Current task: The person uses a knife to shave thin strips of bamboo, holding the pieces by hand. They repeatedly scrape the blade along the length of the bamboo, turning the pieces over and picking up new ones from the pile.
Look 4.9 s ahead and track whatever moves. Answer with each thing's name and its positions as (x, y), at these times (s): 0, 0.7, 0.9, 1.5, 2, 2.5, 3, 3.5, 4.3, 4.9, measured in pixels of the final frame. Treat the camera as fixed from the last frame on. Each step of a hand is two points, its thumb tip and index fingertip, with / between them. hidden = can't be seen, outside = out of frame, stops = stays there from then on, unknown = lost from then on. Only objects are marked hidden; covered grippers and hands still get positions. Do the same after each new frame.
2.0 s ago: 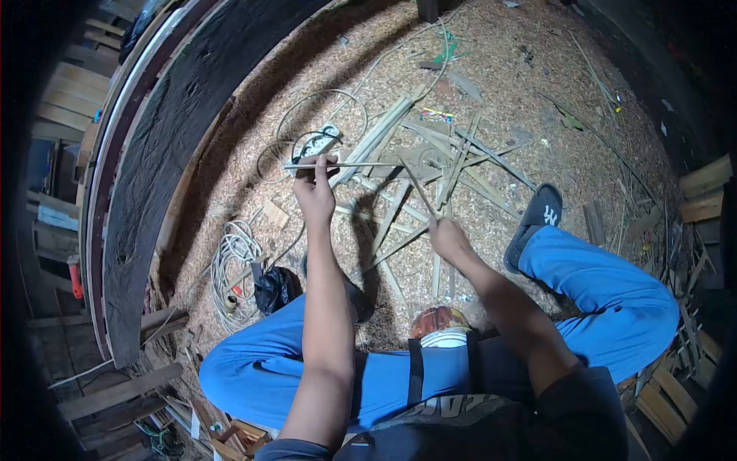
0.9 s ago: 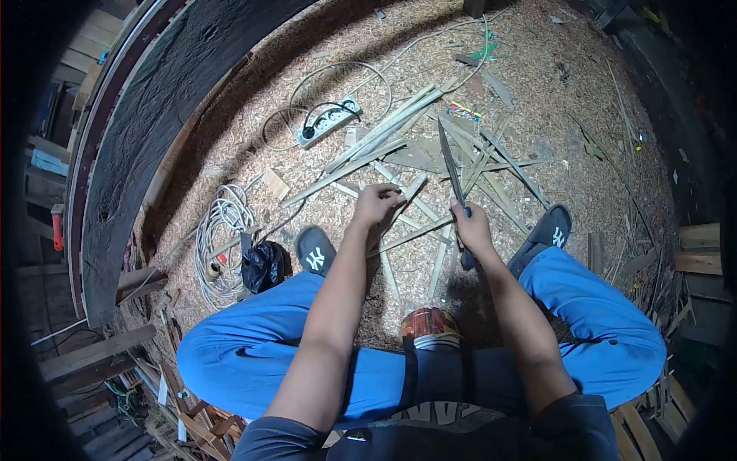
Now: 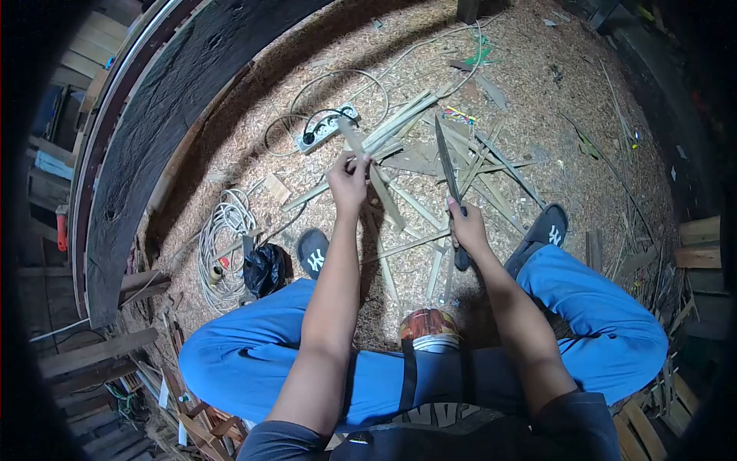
large knife with curved black handle: (450, 179) (452, 179) (452, 180) (418, 174) (409, 160) (407, 163) (405, 164) (416, 172) (431, 188) (408, 170)
flat bamboo strip: (372, 173) (375, 145) (381, 140) (401, 138) (412, 133) (403, 131) (405, 132) (394, 136) stops
left hand: (366, 154)/(363, 153) (335, 136)/(336, 118) (344, 128)/(341, 110) (344, 112)/(371, 126) (356, 108)/(379, 131) (345, 108)/(367, 133) (349, 111)/(372, 135) (333, 118)/(354, 139) (348, 114)/(369, 139) (346, 108)/(369, 125)
right hand: (450, 198)/(451, 216) (451, 196)/(451, 214) (451, 196)/(451, 210) (427, 194)/(423, 210) (423, 190)/(423, 201) (422, 192)/(423, 199) (421, 194)/(420, 199) (426, 195)/(425, 202) (431, 207)/(430, 217) (418, 196)/(418, 209)

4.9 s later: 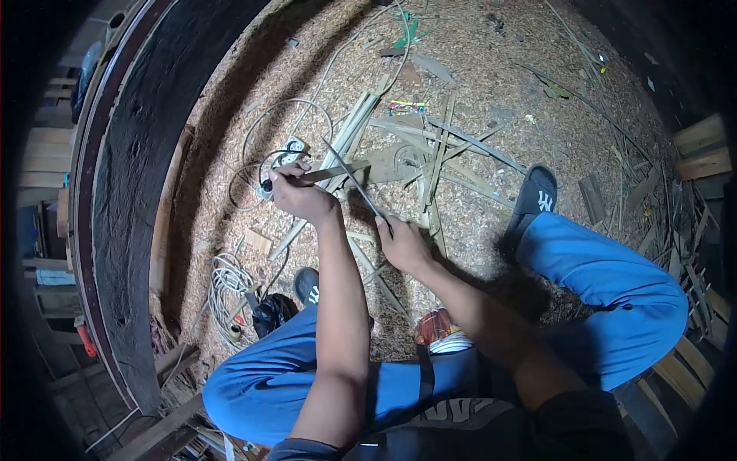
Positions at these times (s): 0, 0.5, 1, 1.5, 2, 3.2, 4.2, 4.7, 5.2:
large knife with curved black handle: (363, 194) (341, 200) (352, 193) (356, 191) (346, 193) (367, 201) (377, 202) (380, 202) (397, 201)
flat bamboo strip: (325, 174) (317, 181) (319, 176) (322, 175) (319, 173) (315, 187) (319, 186) (322, 185) (325, 182)
left hand: (267, 170)/(296, 177) (254, 188)/(276, 192) (265, 176)/(282, 182) (259, 180)/(282, 186) (263, 173)/(283, 180) (254, 201)/(270, 203) (256, 202)/(272, 206) (260, 197)/(276, 199) (262, 194)/(280, 197)
right hand: (380, 218)/(386, 228) (369, 230)/(378, 237) (377, 224)/(384, 228) (381, 219)/(387, 226) (374, 224)/(381, 230) (386, 230)/(393, 232) (396, 235)/(404, 236) (402, 231)/(409, 235) (409, 226)/(415, 235)

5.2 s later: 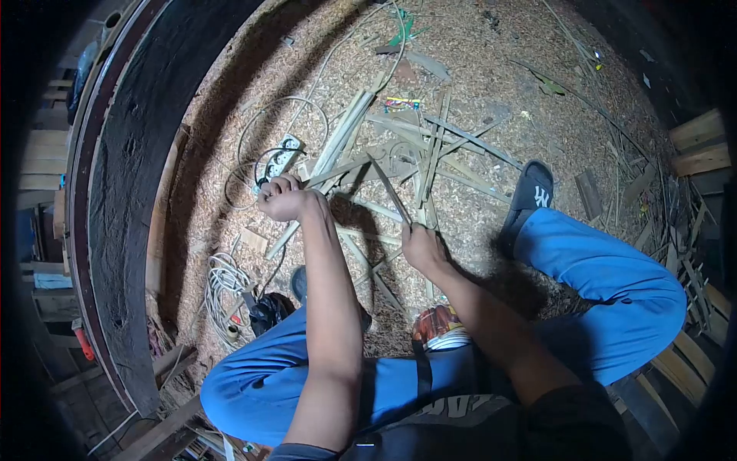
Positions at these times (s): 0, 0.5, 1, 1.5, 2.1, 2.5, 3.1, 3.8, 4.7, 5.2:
large knife with curved black handle: (394, 197) (380, 196) (396, 194) (343, 204) (392, 194) (390, 198) (353, 200) (365, 193) (401, 191) (450, 135)
flat bamboo strip: (321, 179) (328, 180) (324, 188) (324, 183) (321, 180) (317, 176) (317, 177) (324, 173) (321, 180) (340, 194)
left hand: (258, 192)/(276, 194) (260, 191)/(280, 197) (255, 197)/(278, 203) (258, 183)/(283, 195) (266, 172)/(289, 187) (261, 170)/(281, 182) (256, 175)/(276, 187) (269, 163)/(288, 179) (254, 179)/(272, 192) (234, 200)/(250, 216)
right hand: (406, 222)/(412, 231) (403, 220)/(409, 234) (408, 216)/(415, 228) (372, 237)/(387, 240) (402, 220)/(409, 231) (398, 225)/(402, 236) (375, 226)/(383, 236) (390, 220)/(394, 227) (405, 208)/(414, 220) (429, 166)/(432, 167)

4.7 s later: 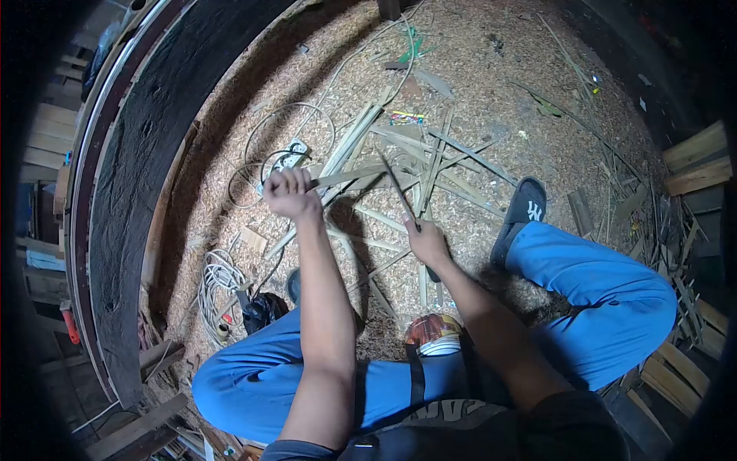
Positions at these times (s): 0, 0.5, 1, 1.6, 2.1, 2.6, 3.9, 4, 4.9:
large knife with curved black handle: (402, 198) (452, 146) (467, 145) (464, 180) (437, 210) (436, 212) (414, 199) (405, 203) (360, 187)
flat bamboo strip: (329, 180) (347, 194) (346, 194) (377, 136) (394, 175) (394, 175) (340, 173) stops
left hand: (265, 174)/(282, 188) (245, 191)/(259, 208) (243, 193)/(260, 205) (322, 169)/(334, 164) (362, 198)/(369, 198) (402, 215)/(403, 218) (307, 153)/(306, 159) (302, 148)/(311, 155) (284, 153)/(311, 175)
right hand: (405, 215)/(413, 228) (431, 173)/(434, 175) (435, 172)/(436, 172) (436, 181)/(435, 182) (409, 217)/(409, 217) (410, 225)/(407, 224) (396, 221)/(398, 225) (393, 222)/(395, 226) (378, 224)/(374, 196)

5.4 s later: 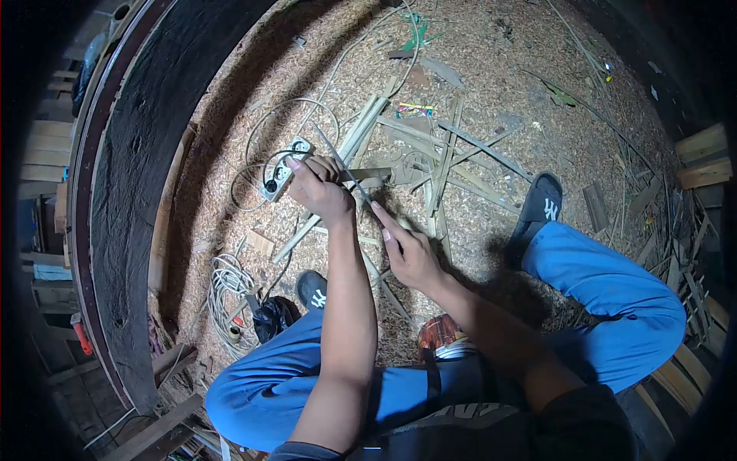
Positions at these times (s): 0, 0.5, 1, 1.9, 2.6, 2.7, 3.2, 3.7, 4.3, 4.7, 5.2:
large knife with curved black handle: (355, 183) (357, 192) (353, 203) (361, 194) (378, 194) (362, 201) (378, 197) (362, 206) (395, 196) (387, 198) (389, 203)
left hand: (288, 158)/(321, 182) (280, 169)/(323, 178) (285, 163)/(306, 133) (276, 169)/(280, 142) (281, 168)/(280, 136) (289, 167)/(286, 136) (272, 172)/(315, 157) (279, 176)/(326, 162) (285, 165)/(333, 161) (288, 166)/(336, 165) (272, 174)/(315, 171)
right hand: (388, 235)/(377, 204) (394, 232)/(382, 205) (389, 240)/(375, 211) (396, 235)/(384, 208) (404, 238)/(395, 209) (395, 241)/(384, 215) (407, 236)/(397, 210) (397, 245)/(386, 218) (416, 237)/(409, 212) (413, 239)/(404, 213) (408, 239)/(401, 211)

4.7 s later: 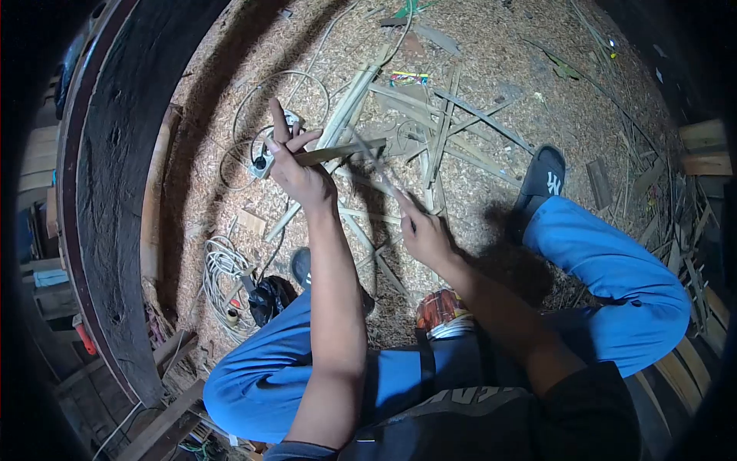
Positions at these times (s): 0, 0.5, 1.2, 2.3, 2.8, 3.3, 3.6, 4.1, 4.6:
large knife with curved black handle: (380, 171) (382, 175) (386, 174) (341, 169) (385, 179) (335, 168) (336, 175) (354, 171) (344, 173)
left hand: (268, 142)/(321, 137) (253, 151)/(300, 145) (271, 151)/(321, 148) (249, 150)/(291, 160) (256, 146)/(297, 154) (242, 156)/(282, 165) stops
right hand: (409, 213)/(399, 186) (403, 214)/(395, 184) (414, 219)/(410, 191) (381, 218)/(367, 187) (403, 206)/(395, 178) (380, 221)/(366, 190) (382, 217)/(369, 186) stops

